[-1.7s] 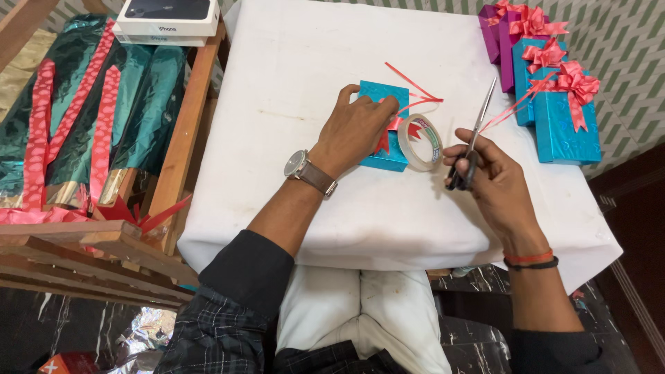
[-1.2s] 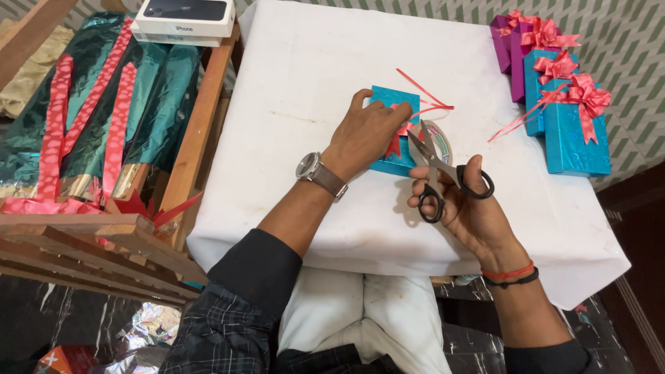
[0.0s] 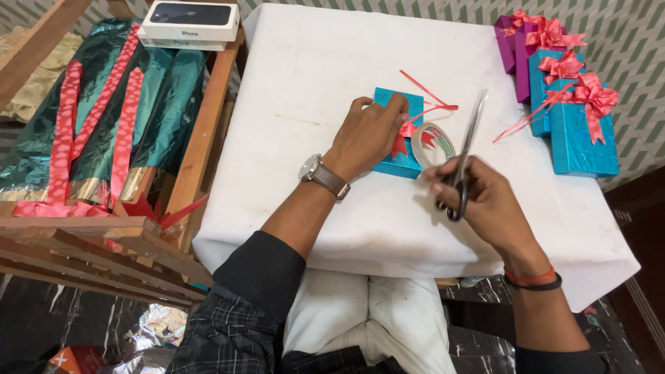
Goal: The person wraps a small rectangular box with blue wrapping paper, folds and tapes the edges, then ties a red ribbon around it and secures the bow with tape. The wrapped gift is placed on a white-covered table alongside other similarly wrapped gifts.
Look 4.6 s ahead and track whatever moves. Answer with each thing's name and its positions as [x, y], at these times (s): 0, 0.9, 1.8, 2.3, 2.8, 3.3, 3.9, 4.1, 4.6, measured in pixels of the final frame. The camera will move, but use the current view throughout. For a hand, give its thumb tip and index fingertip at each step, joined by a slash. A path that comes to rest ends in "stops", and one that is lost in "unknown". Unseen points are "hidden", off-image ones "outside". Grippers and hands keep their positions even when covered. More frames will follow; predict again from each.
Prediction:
black-handled scissors: [462, 164] [503, 170] [513, 185] [520, 194] stops
roll of clear tape: [433, 149] [499, 175] [506, 180] stops
right hand: [437, 188]/[440, 175] [506, 199]/[509, 176] [482, 131]/[483, 121] [421, 120]/[411, 110] [412, 123]/[408, 119] [424, 111]/[421, 107] [408, 124]/[406, 115] stops

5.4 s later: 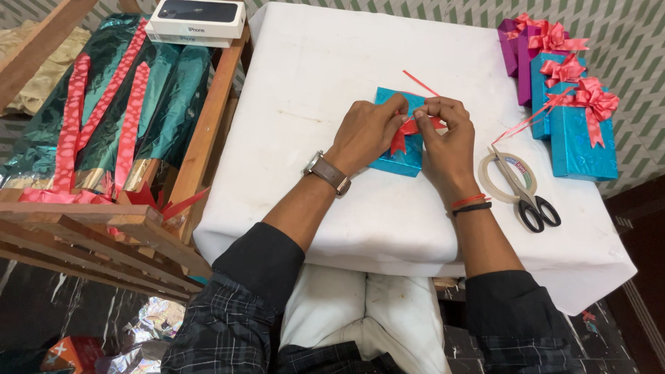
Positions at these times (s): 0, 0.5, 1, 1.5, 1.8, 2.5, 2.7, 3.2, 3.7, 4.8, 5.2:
red ribbon bow: [406, 128] [405, 128] [406, 128] [405, 126] [405, 127] [405, 126] [403, 123] [399, 120] [404, 115] [403, 96] [404, 93]
left hand: [405, 116]/[400, 114] [406, 114]/[403, 113] [405, 114]/[401, 118] [405, 115]/[402, 117] [403, 116]/[400, 118] [397, 129]/[402, 116] [398, 120]/[401, 113] [395, 124]/[385, 123] [396, 118]/[389, 118] [399, 105]/[392, 86] [400, 102]/[392, 84]
right hand: [417, 116]/[416, 117] [412, 120]/[409, 118] [410, 121]/[407, 117] [412, 119]/[410, 112] [411, 123]/[411, 119] [419, 116]/[418, 115] [409, 125]/[411, 125] [409, 127]/[410, 125] [428, 116]/[429, 113] [426, 112]/[422, 112] [414, 116]/[415, 108]

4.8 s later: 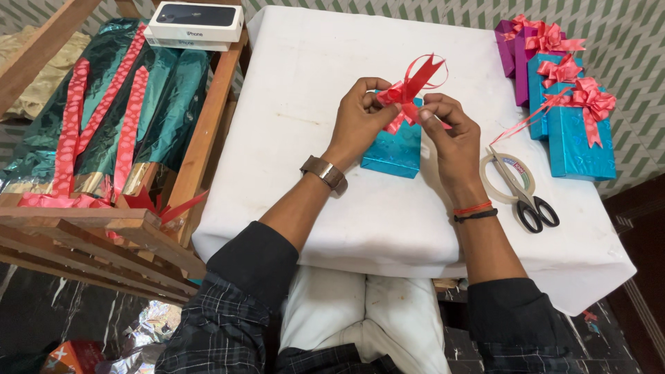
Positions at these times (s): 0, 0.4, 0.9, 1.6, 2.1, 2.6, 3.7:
right hand: [423, 114]/[419, 114] [412, 118]/[413, 110] [407, 112]/[405, 106] [416, 101]/[410, 104] [414, 102]/[409, 106] stops

